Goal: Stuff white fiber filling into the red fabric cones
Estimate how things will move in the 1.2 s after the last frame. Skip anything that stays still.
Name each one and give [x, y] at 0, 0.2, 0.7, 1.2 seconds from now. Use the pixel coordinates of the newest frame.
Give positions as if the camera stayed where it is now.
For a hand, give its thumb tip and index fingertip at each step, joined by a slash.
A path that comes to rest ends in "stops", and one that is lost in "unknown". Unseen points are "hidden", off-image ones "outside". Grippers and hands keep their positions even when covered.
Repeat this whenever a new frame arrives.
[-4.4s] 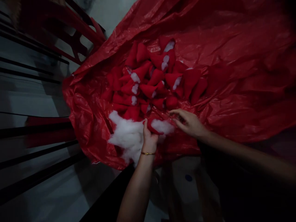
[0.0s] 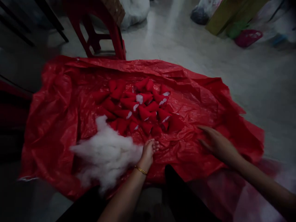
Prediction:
red fabric cone: hidden hidden [158, 147] [134, 150]
left hand: [154, 142]/[154, 141] [152, 141]/[152, 139] [154, 137]/[156, 138] [138, 142]/[137, 141]
right hand: [188, 132]/[185, 121] [165, 119]/[161, 113] [162, 148]/[159, 138] [134, 157]/[135, 153]

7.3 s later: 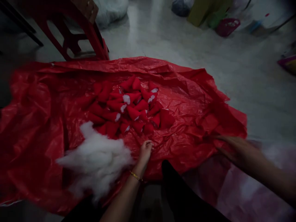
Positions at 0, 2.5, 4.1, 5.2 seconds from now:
red fabric cone: hidden hidden [148, 131] [114, 147]
left hand: [153, 143]/[152, 143] [152, 142]/[152, 141] [143, 142]/[143, 143] [111, 139]/[112, 138]
right hand: [198, 137]/[195, 129] [242, 124]/[240, 118] [161, 138]/[156, 127] [126, 166]/[120, 152]

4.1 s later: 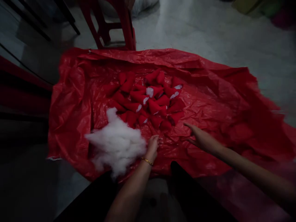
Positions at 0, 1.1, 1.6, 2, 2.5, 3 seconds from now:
red fabric cone: [166, 126] [133, 134] [137, 141] [140, 147] [148, 134] [153, 133]
tuft of white fiber filling: hidden hidden [171, 141] [147, 149] [170, 139] [155, 142]
left hand: [159, 136]/[159, 136] [131, 126]/[132, 125] [140, 137]/[139, 135] [144, 146]/[141, 143] [145, 127]/[148, 127] [152, 128]/[155, 129]
right hand: [179, 136]/[176, 124] [140, 154]/[136, 140] [169, 142]/[169, 141] [142, 150]/[142, 147] [169, 141]/[164, 138] [160, 142]/[155, 139]

